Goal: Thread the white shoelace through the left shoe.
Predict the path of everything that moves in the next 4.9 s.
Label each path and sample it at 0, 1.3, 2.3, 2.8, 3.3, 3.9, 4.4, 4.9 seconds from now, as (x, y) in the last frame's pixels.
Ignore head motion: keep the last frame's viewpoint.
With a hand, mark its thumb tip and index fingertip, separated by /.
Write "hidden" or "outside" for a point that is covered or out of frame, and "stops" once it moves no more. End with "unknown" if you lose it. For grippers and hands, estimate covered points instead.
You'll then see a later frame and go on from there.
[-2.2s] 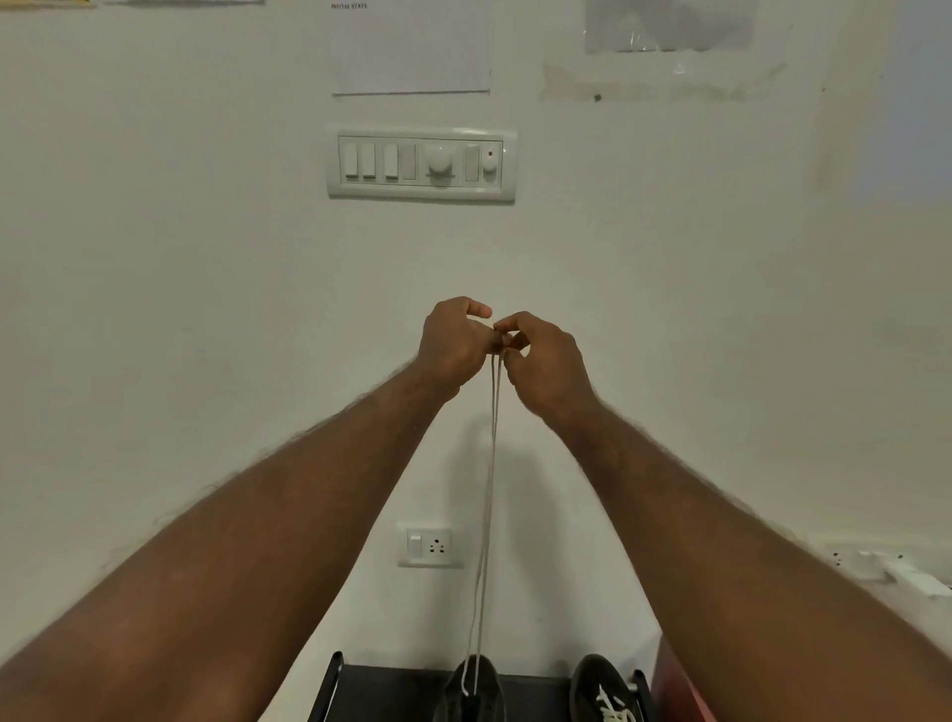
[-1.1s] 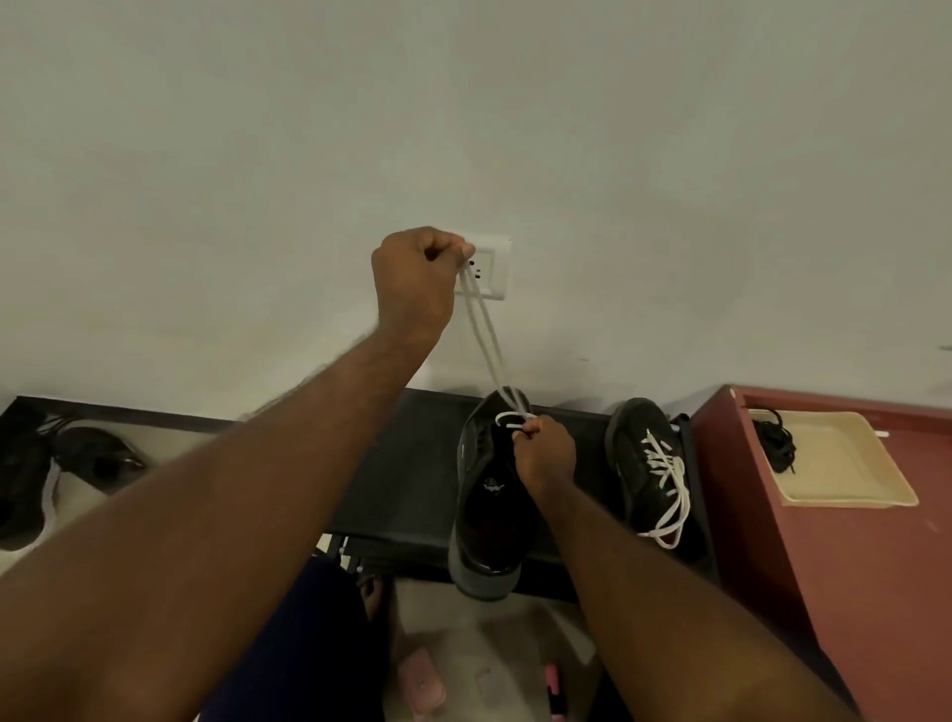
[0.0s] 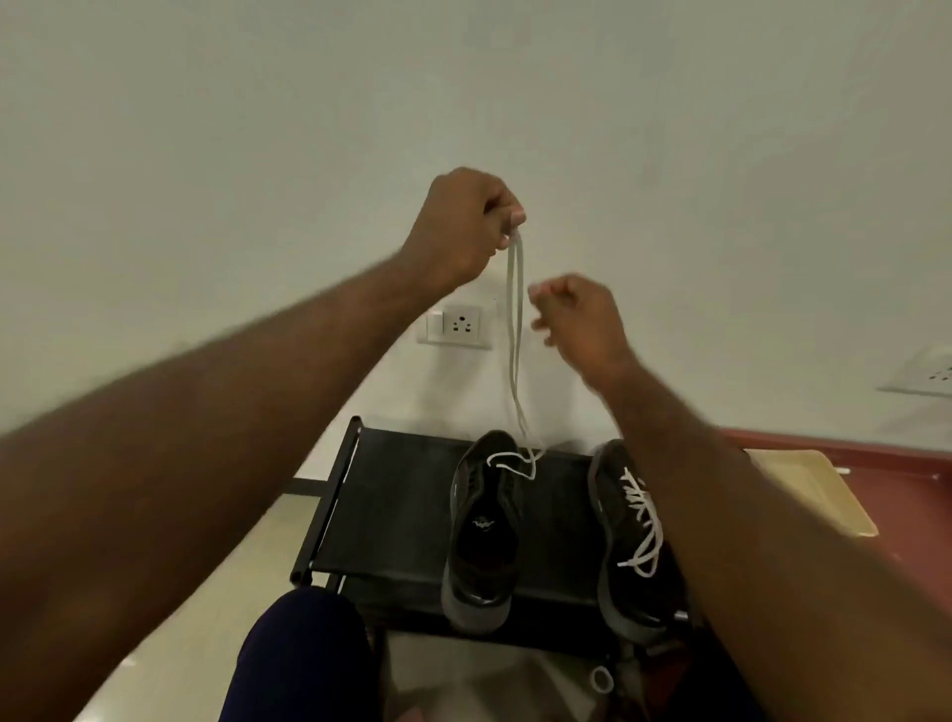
white shoelace: (515, 365) (563, 215) (561, 222) (558, 251) (562, 241) (517, 341) (507, 514) (500, 459)
left hand: (509, 213)/(513, 229) outside outside outside outside outside (436, 410)/(447, 407) (490, 447)/(479, 466)
right hand: (535, 291)/(532, 305) outside outside outside outside outside (580, 424)/(576, 433) (514, 457)/(508, 452)

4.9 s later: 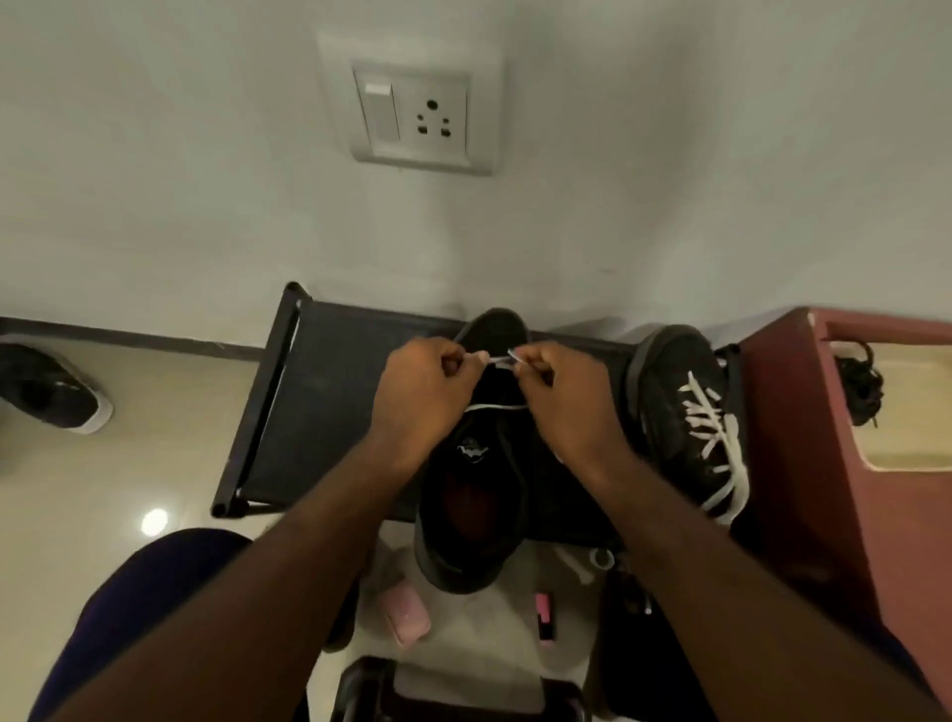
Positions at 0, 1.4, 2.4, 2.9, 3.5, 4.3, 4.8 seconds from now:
white shoelace: (497, 366) (487, 379) (478, 370) (476, 369) (415, 367) stops
left hand: (482, 349)/(465, 375) (478, 358)/(471, 366) (358, 343)/(360, 350) (450, 349)/(437, 339) (522, 395)/(513, 381) (517, 396)/(523, 385) (522, 392)/(522, 382)
right hand: (518, 363)/(510, 353) (506, 363)/(507, 371) (566, 326)/(566, 301) (543, 342)/(531, 337) (535, 373)/(528, 365) (523, 364)/(535, 345) (523, 371)/(537, 351)

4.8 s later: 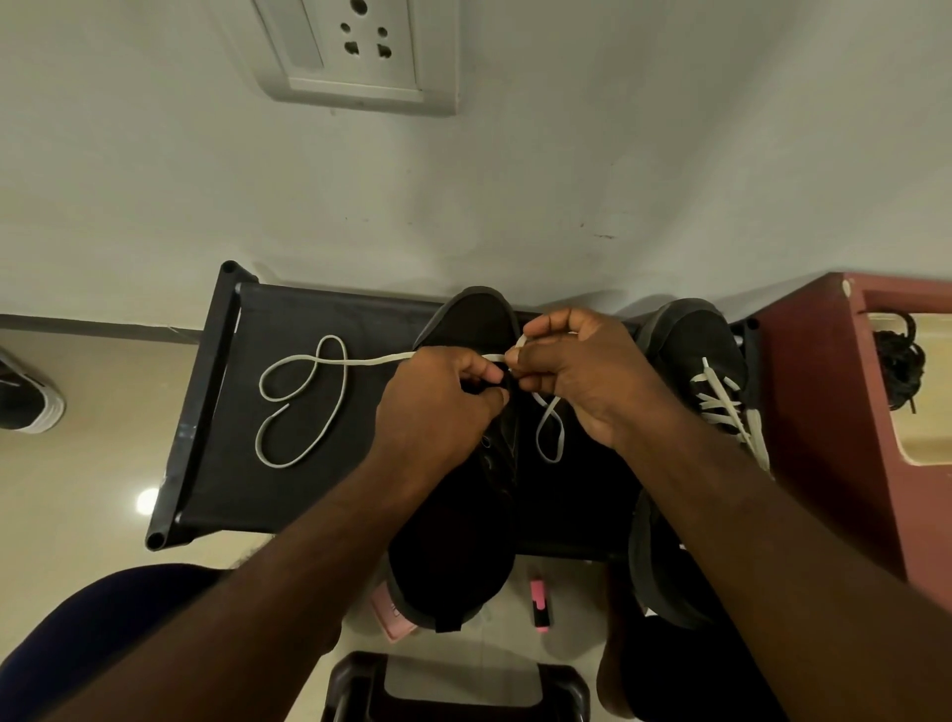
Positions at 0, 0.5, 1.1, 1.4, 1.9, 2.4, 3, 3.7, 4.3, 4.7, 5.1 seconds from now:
white shoelace: (379, 360) (379, 360) (379, 360) (384, 359) (380, 361) (487, 348) (445, 410) hidden (501, 418) (531, 335) (531, 392)
left hand: (507, 387)/(507, 375) (507, 386)/(500, 378) (506, 380)/(481, 381) (503, 383)/(484, 387) (498, 374)/(482, 383) (474, 310)/(482, 342) (411, 416)/(408, 423) unknown
right hand: (507, 360)/(524, 335) (508, 363)/(495, 364) (530, 377)/(488, 364) (536, 380)/(493, 368) (527, 376)/(490, 361) (495, 388)/(487, 374) (485, 391)/(482, 366) (504, 436)/(520, 371) (504, 424)/(533, 336) (534, 400)/(498, 407) (649, 323)/(653, 267)

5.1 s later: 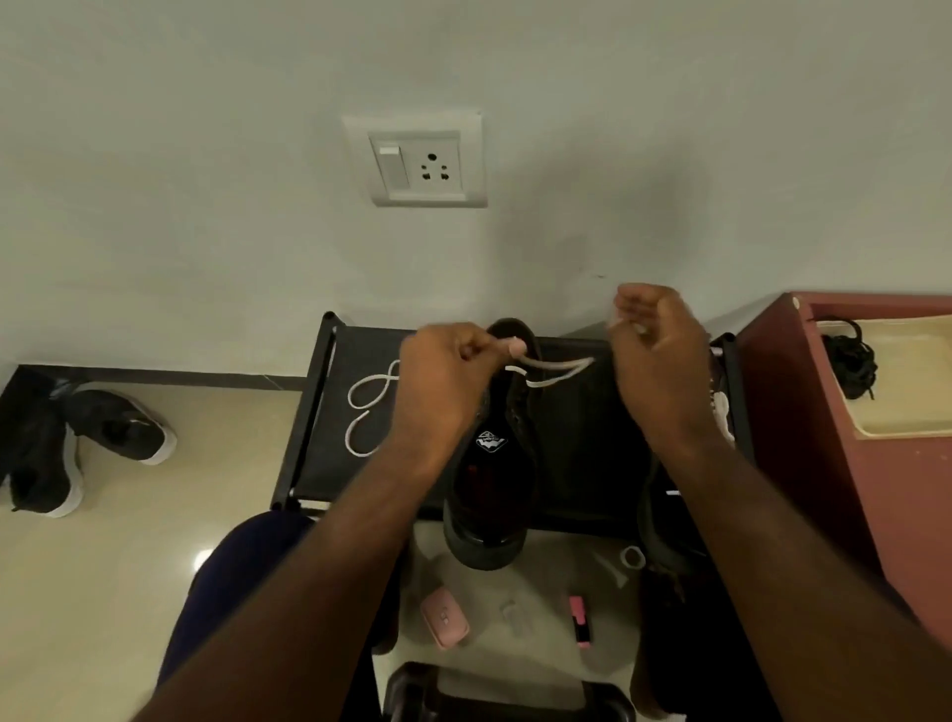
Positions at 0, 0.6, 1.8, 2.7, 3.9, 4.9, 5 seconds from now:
white shoelace: (543, 369) (544, 373) (451, 366) (449, 366) (431, 370) (427, 375) (427, 377)
left hand: (522, 339)/(513, 360) (488, 358)/(491, 368) (471, 388)/(475, 393) (470, 392)/(472, 391) (495, 418)/(459, 407) (501, 443)/(466, 412) (494, 457)/(466, 421)
right hand: (619, 323)/(618, 287) (583, 311)/(573, 317) (486, 371)/(479, 373) (484, 372)/(477, 377) (476, 378)/(478, 375) (480, 390)/(482, 363) (477, 390)/(478, 370)

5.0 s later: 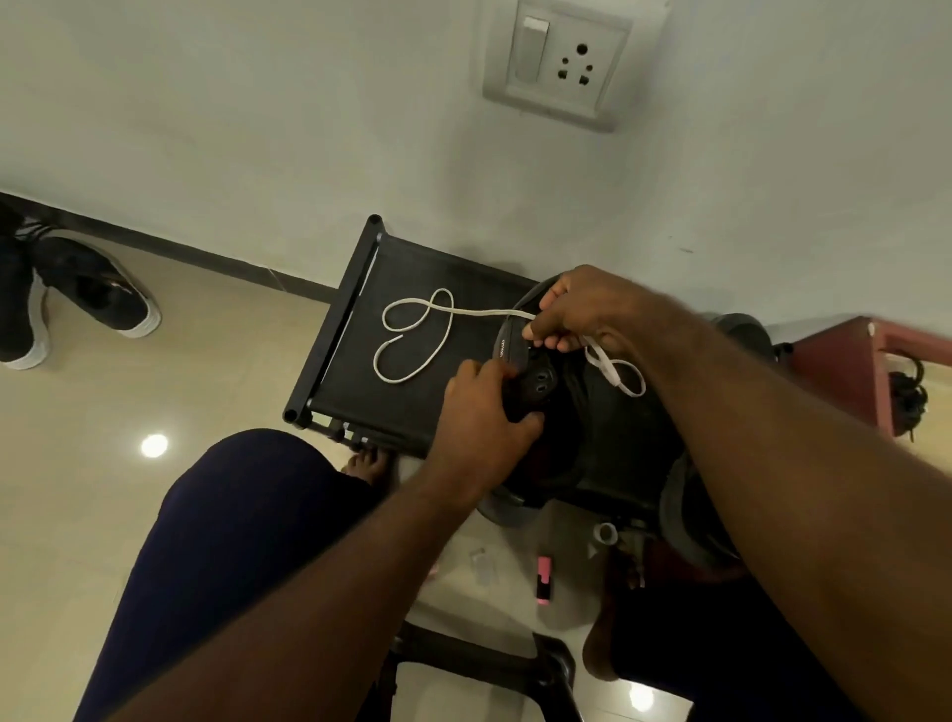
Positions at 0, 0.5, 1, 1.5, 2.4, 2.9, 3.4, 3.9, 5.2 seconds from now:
white shoelace: (482, 313) (473, 314) (539, 330) (563, 328) (573, 336) (549, 323) (556, 327) (534, 320) (485, 317)
black sneaker with gray sole: (544, 409) (535, 411) (526, 412) (531, 413) (527, 414) (527, 412) (526, 414) (525, 409) (525, 405)
left hand: (542, 415)/(516, 370) (512, 378)/(512, 381) (553, 347)/(522, 352) (534, 334)/(535, 345) (566, 285)/(573, 311) (505, 362)/(489, 356) (523, 330)/(523, 345) (491, 313)/(486, 329) (408, 315)/(409, 321)
right hand: (534, 340)/(540, 318) (540, 335)/(526, 340) (535, 398)/(559, 353) (533, 395)/(550, 362) (529, 390)/(553, 352) (526, 390)/(554, 358) (522, 389)/(545, 360) (527, 388)/(552, 355) (526, 389)/(557, 359)

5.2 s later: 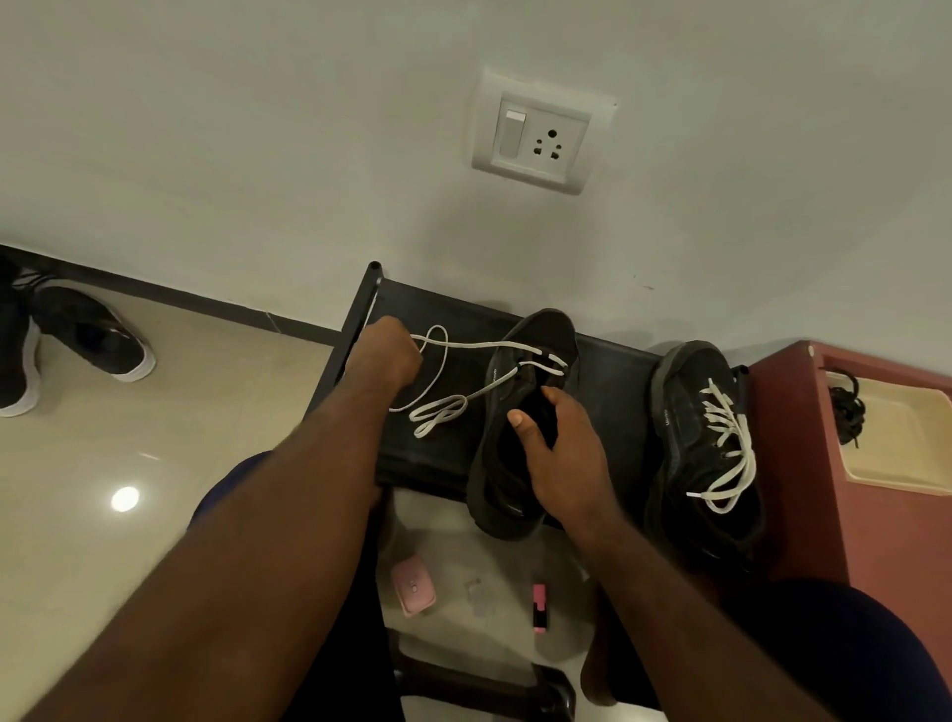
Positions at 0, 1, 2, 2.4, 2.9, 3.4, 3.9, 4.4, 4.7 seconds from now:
white shoelace: (476, 350) (509, 349) (510, 347) (502, 362) (500, 342) (539, 365) (511, 344) (502, 341) (502, 341)
left hand: (407, 350)/(407, 356) (521, 295)/(519, 302) (476, 322)/(477, 337) (457, 230)/(471, 242) (482, 247)/(471, 224) (533, 343)/(520, 352) (535, 371)/(503, 365) (537, 380)/(504, 366) (537, 380)/(503, 363)
right hand: (517, 410)/(542, 384) (526, 331)/(518, 340) (591, 245)/(584, 249) (503, 296)/(494, 332) (582, 300)/(568, 306) (567, 296)/(559, 300) (526, 343)/(526, 343) (527, 349)/(528, 345) (517, 349)/(519, 350)

